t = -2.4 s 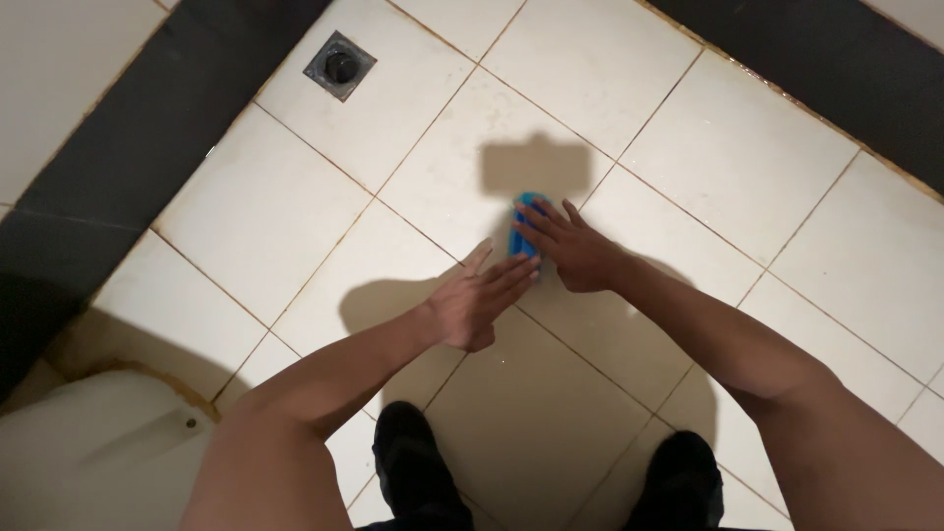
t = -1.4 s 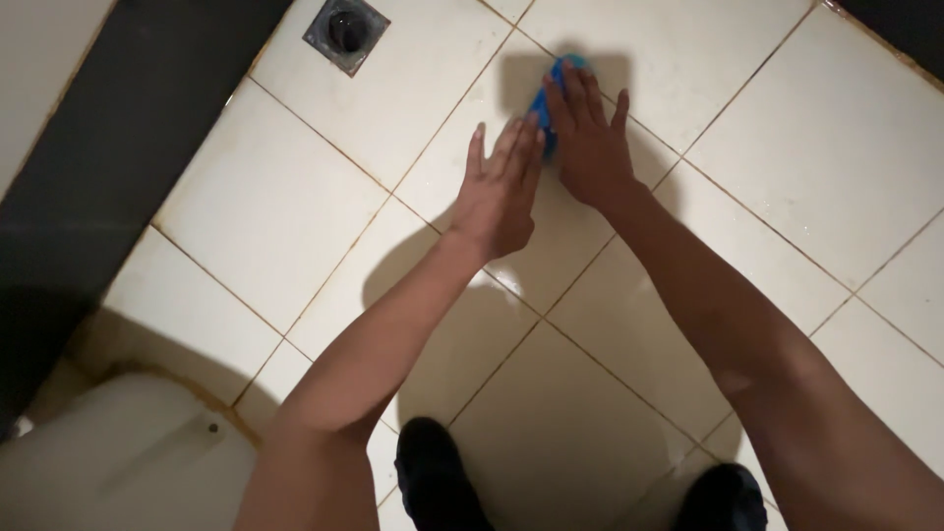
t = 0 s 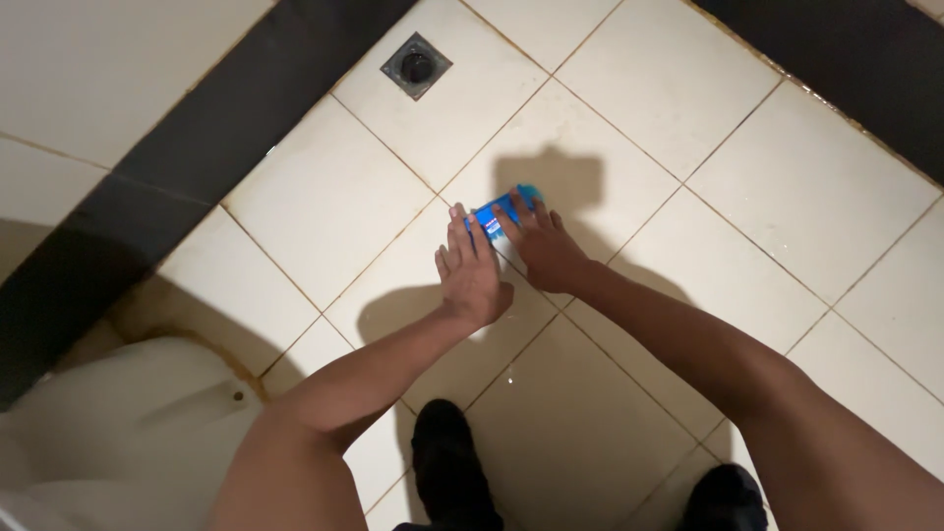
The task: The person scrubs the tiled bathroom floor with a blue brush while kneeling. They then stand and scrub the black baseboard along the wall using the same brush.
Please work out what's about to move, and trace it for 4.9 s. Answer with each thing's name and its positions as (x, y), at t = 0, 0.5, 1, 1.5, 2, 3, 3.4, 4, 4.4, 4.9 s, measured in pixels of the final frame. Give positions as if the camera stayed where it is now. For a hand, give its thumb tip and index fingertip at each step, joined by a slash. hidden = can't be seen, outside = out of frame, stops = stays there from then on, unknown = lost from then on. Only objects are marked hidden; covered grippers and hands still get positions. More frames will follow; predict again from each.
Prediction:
blue scrub brush: (503, 212) (478, 189) (509, 133) (578, 137) (608, 168) (535, 197) (529, 218) (522, 219) (470, 213) (453, 188)
left hand: (506, 289)/(466, 217) (487, 268)/(440, 198) (505, 215)/(472, 131) (544, 216)/(542, 127) (563, 240)/(574, 153) (505, 275)/(502, 191) (508, 281)/(497, 203) (504, 279)/(487, 207) (471, 276)/(431, 210) (463, 262)/(419, 189)
right hand: (526, 265)/(496, 206) (493, 247)/(462, 191) (501, 206)/(498, 127) (570, 197)/(572, 128) (607, 225)/(606, 153) (543, 251)/(519, 186) (537, 263)/(516, 205) (538, 269)/(515, 208) (493, 262)/(459, 207) (461, 249)/(433, 183)

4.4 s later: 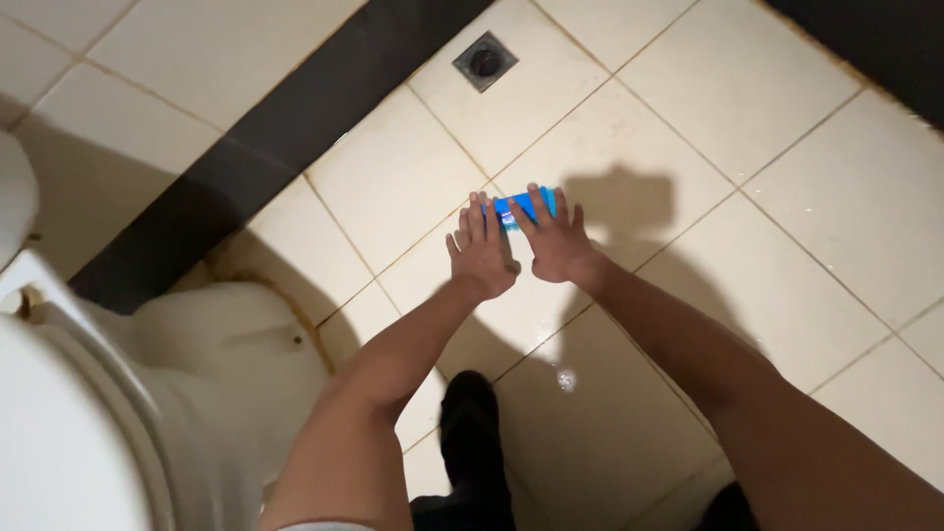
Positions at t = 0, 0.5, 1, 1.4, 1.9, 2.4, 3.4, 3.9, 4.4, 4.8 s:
blue scrub brush: (522, 208) (509, 182) (581, 132) (599, 145) (589, 177) (584, 198) (585, 3) outside (519, 132) (346, 231)
left hand: (515, 268)/(486, 200) (510, 254)/(477, 179) (567, 203)/(557, 119) (565, 207)/(578, 131) (549, 233)/(561, 163) (555, 253)/(571, 202) (583, 86)/(559, 10) (602, 126)/outside unknown
right hand: (538, 258)/(512, 201) (509, 241)/(491, 175) (556, 196)/(574, 119) (596, 201)/(597, 132) (591, 219)/(582, 162) (593, 213)/(588, 178) (582, 38)/outside (592, 0)/outside (520, 170)/(617, 23) unknown

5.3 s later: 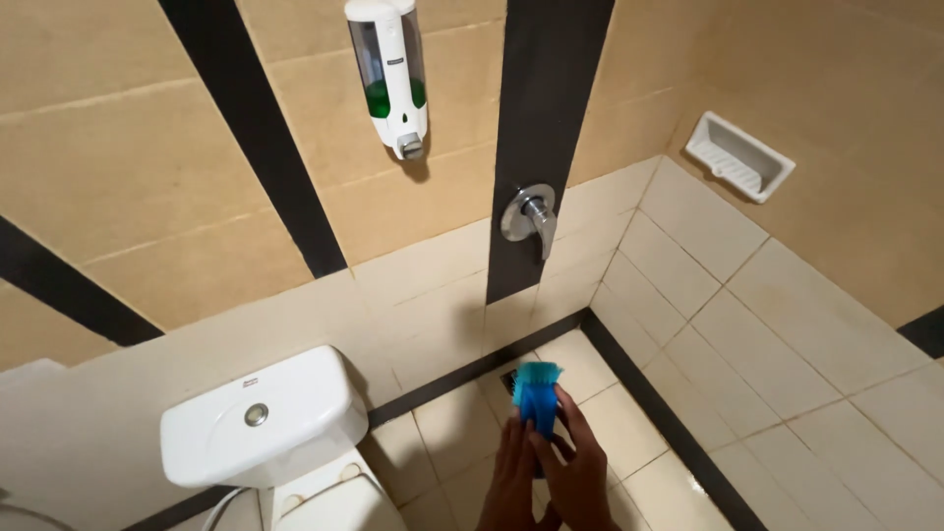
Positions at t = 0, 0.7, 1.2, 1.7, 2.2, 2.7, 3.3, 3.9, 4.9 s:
blue scrub brush: (535, 409) (550, 294) (577, 242) (575, 225) (530, 202) (504, 195) (512, 183) (516, 183) (513, 195)
left hand: (565, 487)/(527, 416) (565, 375)/(544, 304) (593, 310)/(568, 247) (588, 286)/(577, 225) (553, 260)/(527, 211) (524, 241)/(486, 202) (507, 189)/(473, 177) (501, 198)/(486, 178) (512, 219)/(500, 193)
right hand: (536, 434)/(560, 384) (556, 316)/(572, 281) (586, 263)/(590, 229) (579, 248)/(586, 217) (536, 212)/(540, 187) (522, 194)/(523, 187) (518, 206)/(537, 192) (515, 201)/(529, 172) (520, 211)/(520, 188)

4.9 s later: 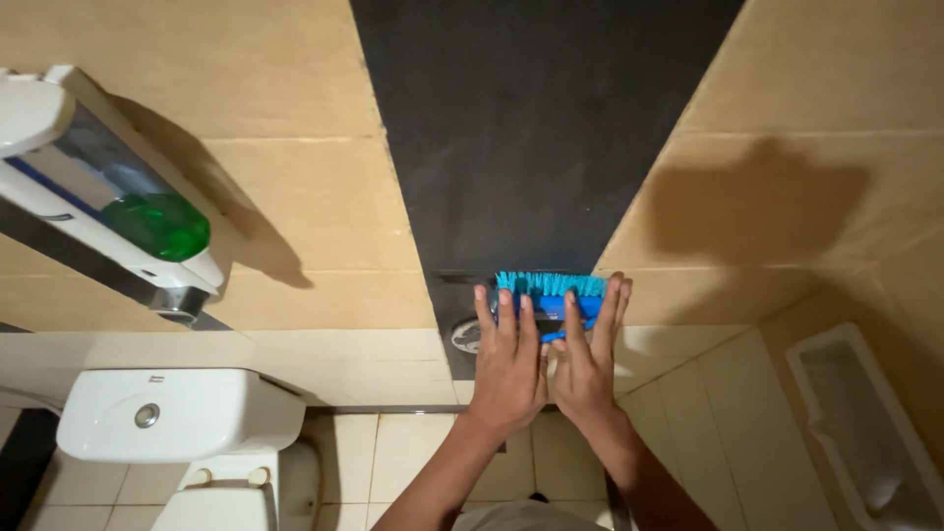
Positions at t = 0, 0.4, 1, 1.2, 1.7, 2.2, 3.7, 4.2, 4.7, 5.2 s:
blue scrub brush: (550, 302) (544, 307) (546, 321) (543, 331) (569, 333) (610, 343) (553, 344) (566, 349) (585, 360) (587, 370)
left hand: (541, 344)/(522, 301) (531, 346)/(505, 303) (519, 358)/(507, 317) (519, 364)/(509, 325) (538, 367)/(538, 325) (570, 380)/(586, 332) (536, 379)/(505, 333) (549, 381)/(526, 331) (562, 391)/(548, 342) (555, 400)/(553, 350)
right hand: (558, 334)/(564, 295) (546, 339)/(547, 304) (553, 357)/(541, 322) (550, 365)/(541, 330) (564, 368)/(567, 331) (602, 377)/(607, 344) (551, 375)/(552, 343) (562, 380)/(567, 348) (582, 389)/(585, 359) (583, 398)/(583, 368)

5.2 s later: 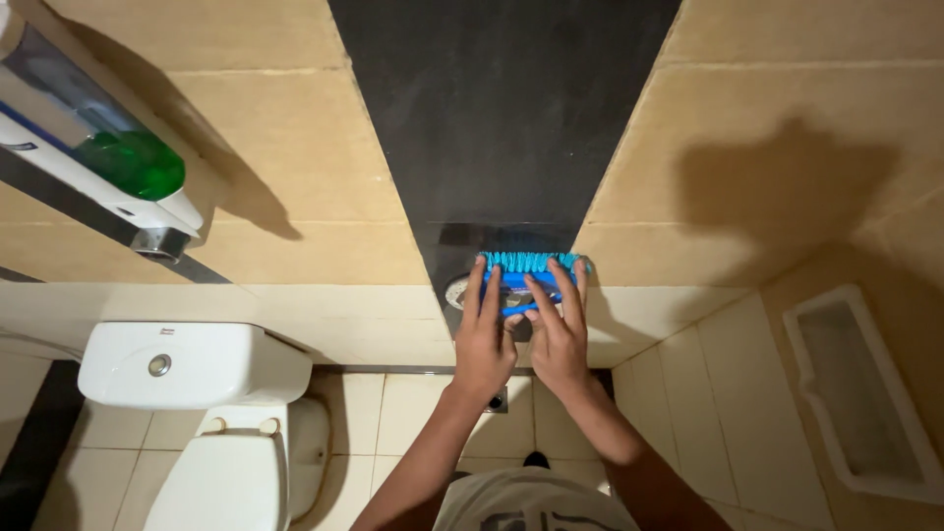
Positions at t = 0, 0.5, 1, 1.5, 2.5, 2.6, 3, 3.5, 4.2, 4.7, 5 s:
blue scrub brush: (534, 279) (524, 249) (525, 233) (532, 259) (527, 216) (526, 218) (535, 222) (538, 226) (492, 246) (477, 246) (497, 247)
left hand: (508, 315)/(496, 265) (501, 284)/(492, 241) (507, 272)/(498, 224) (515, 297)/(510, 250) (500, 264)/(508, 212) (499, 266)/(506, 213) (528, 264)/(508, 216) (527, 266)/(509, 220) (478, 284)/(456, 239) (465, 288)/(440, 241) (482, 287)/(461, 241)
right hand: (534, 308)/(528, 277) (531, 277)/(534, 246) (553, 258)/(537, 224) (532, 295)/(536, 251) (535, 250)/(539, 210) (535, 250)/(538, 209) (548, 254)/(551, 214) (547, 265)/(553, 218) (500, 276)/(496, 241) (489, 281)/(486, 242) (509, 282)/(504, 243)

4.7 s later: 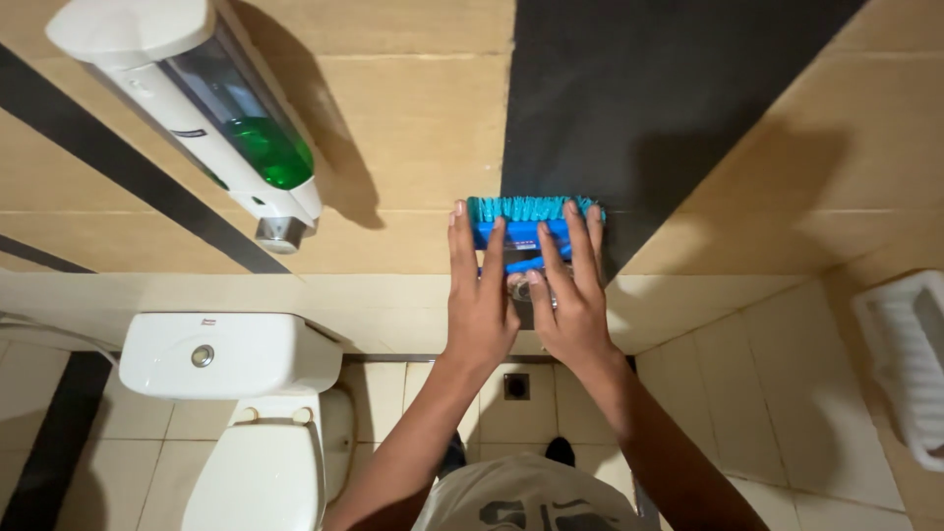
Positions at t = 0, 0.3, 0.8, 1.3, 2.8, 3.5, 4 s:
blue scrub brush: (533, 232) (553, 236) (558, 250) (568, 268) (534, 290) (552, 289) (582, 227)
left hand: (511, 271)/(497, 220) (529, 273)/(518, 224) (539, 285)/(533, 239) (548, 298)/(546, 254) (511, 324)/(507, 280) (540, 324)/(536, 281) (550, 269)/(563, 226)
right hand: (538, 269)/(543, 229) (558, 274)/(561, 233) (572, 284)/(573, 246) (576, 306)/(582, 271) (538, 322)/(537, 285) (582, 331)/(565, 288) (606, 272)/(586, 235)

